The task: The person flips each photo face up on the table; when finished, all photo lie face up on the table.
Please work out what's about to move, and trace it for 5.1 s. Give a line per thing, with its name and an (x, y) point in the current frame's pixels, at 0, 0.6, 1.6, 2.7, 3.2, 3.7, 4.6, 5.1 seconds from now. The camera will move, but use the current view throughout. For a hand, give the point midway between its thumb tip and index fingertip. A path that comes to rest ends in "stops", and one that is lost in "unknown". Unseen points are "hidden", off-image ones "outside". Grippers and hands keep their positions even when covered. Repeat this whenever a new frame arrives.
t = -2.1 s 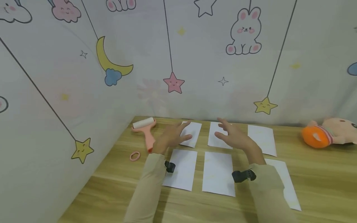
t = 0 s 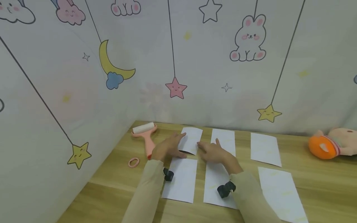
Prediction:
sunset photo: (190, 141) (190, 141) (191, 141) (197, 134) (197, 134) (196, 136) (192, 137) (191, 137)
left hand: (184, 143) (183, 141) (185, 141) (191, 141) (194, 135) (195, 135) (191, 132) (187, 130)
right hand: (196, 147) (196, 147) (195, 146) (198, 134) (198, 132) (197, 132) (192, 139) (190, 142)

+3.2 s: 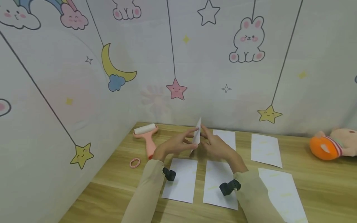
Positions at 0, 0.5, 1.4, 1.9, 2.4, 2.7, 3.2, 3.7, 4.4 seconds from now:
sunset photo: (197, 134) (196, 136) (192, 138) (192, 137) (190, 136) (190, 137) (195, 140) stops
left hand: (194, 136) (195, 135) (191, 133) (187, 131) (180, 132) (177, 135) (181, 136) (195, 134) (210, 139)
right hand: (198, 133) (197, 133) (192, 140) (190, 143) (190, 147) (191, 148) (200, 149) (218, 147) (229, 143)

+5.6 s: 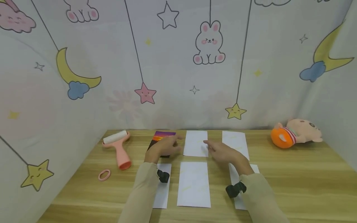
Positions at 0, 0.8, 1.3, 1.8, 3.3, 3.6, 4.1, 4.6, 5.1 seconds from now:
left hand: (179, 143) (184, 146) (187, 147) stops
right hand: (202, 144) (202, 145) (202, 145) (202, 145) (202, 142) (202, 142) (201, 143) (203, 143) (208, 139)

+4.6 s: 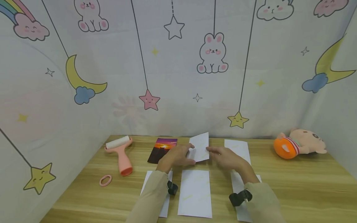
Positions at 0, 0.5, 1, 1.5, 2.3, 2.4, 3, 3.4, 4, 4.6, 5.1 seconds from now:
dog in autumn photo: (199, 147) (204, 147) (211, 146) (208, 148) (204, 149) (203, 149) stops
left hand: (192, 154) (191, 154) (194, 153) (200, 146) (196, 146) (194, 147) (189, 152) (189, 153) (190, 153) (198, 152) (210, 153)
right hand: (205, 150) (210, 146) (215, 141) (209, 141) (201, 152) (200, 153) (198, 157) (199, 154) (207, 150) (216, 148) (224, 148)

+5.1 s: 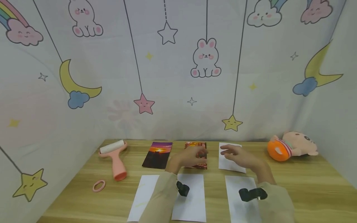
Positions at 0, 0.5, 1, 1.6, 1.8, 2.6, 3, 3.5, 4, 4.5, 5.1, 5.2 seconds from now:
left hand: (204, 156) (214, 156) (218, 159) (222, 162) (222, 163) (223, 165) (225, 172) (225, 172) (225, 175) stops
right hand: (218, 151) (229, 150) (237, 154) (241, 156) (241, 156) (237, 154) (237, 154) (239, 155) stops

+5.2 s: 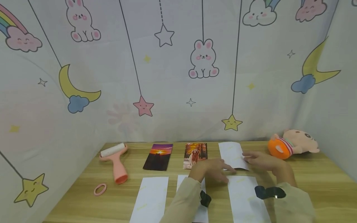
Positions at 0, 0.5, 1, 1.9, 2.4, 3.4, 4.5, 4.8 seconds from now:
left hand: (228, 176) (228, 175) (228, 176) (230, 154) (229, 151) (221, 158) (215, 153) (201, 154)
right hand: (239, 157) (239, 156) (240, 153) (236, 143) (231, 154) (232, 162) (222, 139) (215, 139)

